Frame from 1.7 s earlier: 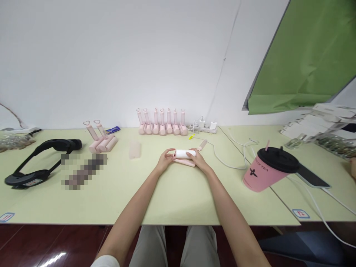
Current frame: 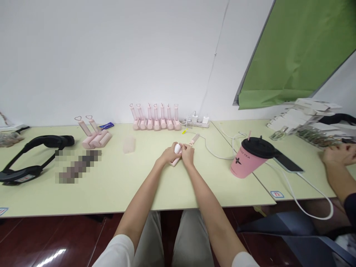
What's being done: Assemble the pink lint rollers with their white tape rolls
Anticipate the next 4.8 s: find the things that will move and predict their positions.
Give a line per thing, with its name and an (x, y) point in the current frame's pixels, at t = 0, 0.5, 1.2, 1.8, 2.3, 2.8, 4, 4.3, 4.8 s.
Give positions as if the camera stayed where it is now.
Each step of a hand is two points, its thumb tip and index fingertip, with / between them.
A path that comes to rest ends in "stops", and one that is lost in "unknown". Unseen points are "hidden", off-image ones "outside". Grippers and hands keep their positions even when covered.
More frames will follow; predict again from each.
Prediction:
pink lint roller head with white roll: (177, 152) (176, 154) (178, 156) (179, 156) (160, 141) (160, 142) (166, 147) stops
pink heart-tipped roller handle: (195, 139) (195, 139) (195, 139) (195, 139) (196, 136) (179, 151) (178, 150) (178, 151) (180, 148)
left hand: (182, 153)/(178, 145) (182, 156)/(177, 146) (182, 155)/(178, 145) (184, 157)/(173, 143) (162, 137)/(159, 135) (163, 139)/(161, 138) (170, 143)/(168, 141) (171, 143)/(170, 140) (173, 143)/(171, 141)
right hand: (182, 143)/(179, 147) (181, 144)/(178, 147) (182, 144)/(179, 146) (182, 142)/(177, 145) (190, 143)/(190, 137) (184, 145)/(186, 150) (177, 151)/(179, 150) (177, 152)/(181, 152) (179, 149)/(180, 146)

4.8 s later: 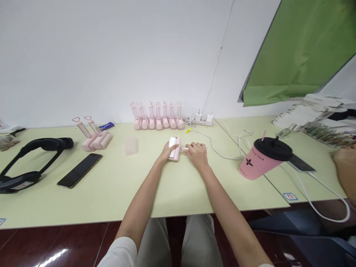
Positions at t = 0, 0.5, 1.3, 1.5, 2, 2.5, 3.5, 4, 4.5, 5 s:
pink lint roller head with white roll: (174, 149) (175, 148) (173, 149) (175, 147) (175, 147) (173, 150) (172, 150) (162, 149) (113, 141) (114, 137)
pink heart-tipped roller handle: (185, 149) (185, 149) (183, 150) (186, 149) (186, 149) (184, 150) (184, 153) (170, 139) (101, 127) (102, 124)
translucent pink roller cover: (131, 146) (131, 146) (160, 149) (167, 150) (169, 148) (171, 150) (169, 150) (161, 150) (114, 142) (116, 138)
right hand: (186, 151)/(186, 147) (184, 151)/(186, 148) (182, 151)/(183, 149) (184, 151)/(185, 148) (184, 151)/(185, 147) (183, 152)/(183, 148) (183, 153)/(183, 151) (182, 154)/(179, 146) stops

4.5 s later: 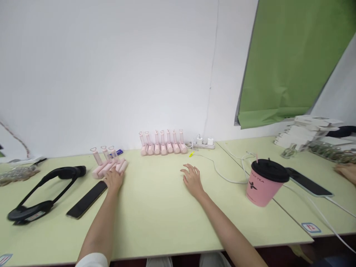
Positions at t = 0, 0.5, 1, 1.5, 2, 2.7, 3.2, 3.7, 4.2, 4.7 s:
pink lint roller frame: (144, 148) (144, 148) (143, 152) (141, 157) (134, 171) (175, 174) (174, 171) (173, 173) (174, 174) (177, 173)
pink heart-tipped roller handle: (142, 139) (142, 139) (139, 142) (137, 146) (128, 159) (185, 178) (182, 174) (181, 176) (183, 175) (187, 174)
translucent pink roller cover: (144, 152) (144, 152) (143, 155) (143, 159) (136, 173) (171, 173) (161, 167) (134, 175) stops
left hand: (123, 170)/(115, 167) (125, 164)/(115, 159) unknown
right hand: (187, 176)/(181, 171) (189, 176)/(183, 171) (191, 175)/(185, 171) (190, 174)/(185, 175) (190, 174)/(185, 175) (183, 180)/(184, 177) (184, 177)/(183, 172) (183, 178)/(183, 174) (186, 177)/(189, 177) (192, 174)/(192, 177)

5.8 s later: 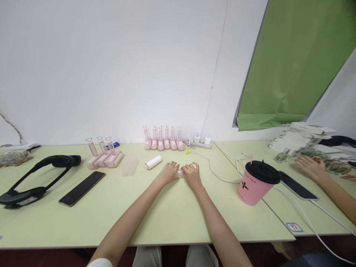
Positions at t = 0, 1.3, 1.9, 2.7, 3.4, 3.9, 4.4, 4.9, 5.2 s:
pink lint roller frame: (154, 165) (154, 165) (164, 168) (179, 173) (180, 165) (181, 161) (178, 158) (183, 157) (183, 157)
pink heart-tipped roller handle: (180, 173) (177, 172) (171, 173) (191, 165) stops
white tape roll: (154, 162) (154, 162) (154, 162) (177, 168) (178, 171) (175, 166) (161, 164) (170, 172) (170, 172)
left hand: (180, 175)/(181, 167) (169, 165)/(167, 158) (152, 168)/(150, 162) (179, 174)/(175, 163) (178, 176)/(179, 166) (178, 172)/(176, 162) (166, 169)/(158, 161) (172, 177)/(170, 169) (173, 177)/(170, 168)
right hand: (185, 171)/(182, 172) (191, 166)/(189, 165) (180, 174)/(179, 170) (183, 166)/(183, 161) (183, 167)/(179, 164) (187, 163)/(185, 159) (186, 162)/(184, 161) (174, 176)/(173, 167) (176, 175)/(176, 168)

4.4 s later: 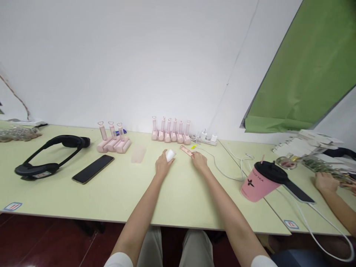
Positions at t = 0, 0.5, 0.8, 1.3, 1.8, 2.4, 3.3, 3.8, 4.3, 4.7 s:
white tape roll: (170, 155) (177, 163) (178, 163) (174, 163) (178, 163) (184, 161) (196, 159) (190, 159) (187, 161) (186, 160)
round pink end cap: hidden (159, 166) (159, 166) (159, 166) (159, 166) (159, 166) (171, 164) (179, 162) stops
left hand: (174, 160)/(167, 151) (179, 168)/(177, 160) (180, 168)/(178, 160) (159, 152)/(157, 149) (181, 166)/(181, 159) (187, 166)/(183, 154) (169, 168)/(167, 160) (176, 160)/(176, 157) (177, 161)/(180, 155) (178, 161)/(180, 155)
right hand: (193, 155)/(191, 154) (181, 167)/(181, 159) (183, 167)/(184, 160) (187, 165)/(188, 159) (187, 165)/(187, 158) (187, 161)/(187, 157) (199, 158)/(202, 155) (194, 159)/(197, 156) (191, 159)/(193, 160) (190, 159)/(193, 161)

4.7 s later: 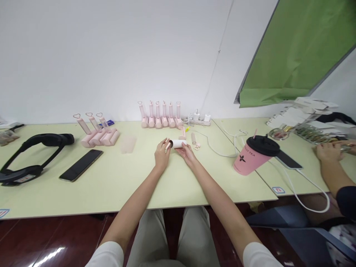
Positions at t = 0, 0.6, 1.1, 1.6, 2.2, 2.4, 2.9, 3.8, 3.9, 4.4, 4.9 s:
white tape roll: (178, 144) (178, 144) (178, 144) (180, 143) (179, 143) (179, 143) (178, 144) (168, 140) (167, 142) (156, 143) (157, 143)
round pink end cap: (167, 146) (165, 144) (166, 145) (157, 154) (171, 154) (168, 150) (170, 143) (158, 139) (157, 141) (147, 143) (148, 144)
left hand: (169, 146)/(171, 140) (165, 144)/(167, 138) (165, 143)/(167, 145) (162, 154)/(159, 147) (171, 157)/(171, 152) (170, 153)/(168, 148) (171, 147)/(168, 141) (163, 142)/(158, 134) (161, 142)/(157, 137) (152, 143)/(148, 143) (152, 144)/(148, 144)
right hand: (182, 143)/(185, 144) (182, 143)/(184, 144) (182, 143)/(185, 143) (183, 142)/(186, 143) (183, 143)/(185, 142) (184, 142)/(185, 143) (182, 143)/(184, 143) (177, 147)/(176, 142) (177, 148)/(175, 143) (191, 149)/(190, 145) (191, 148)/(189, 145)

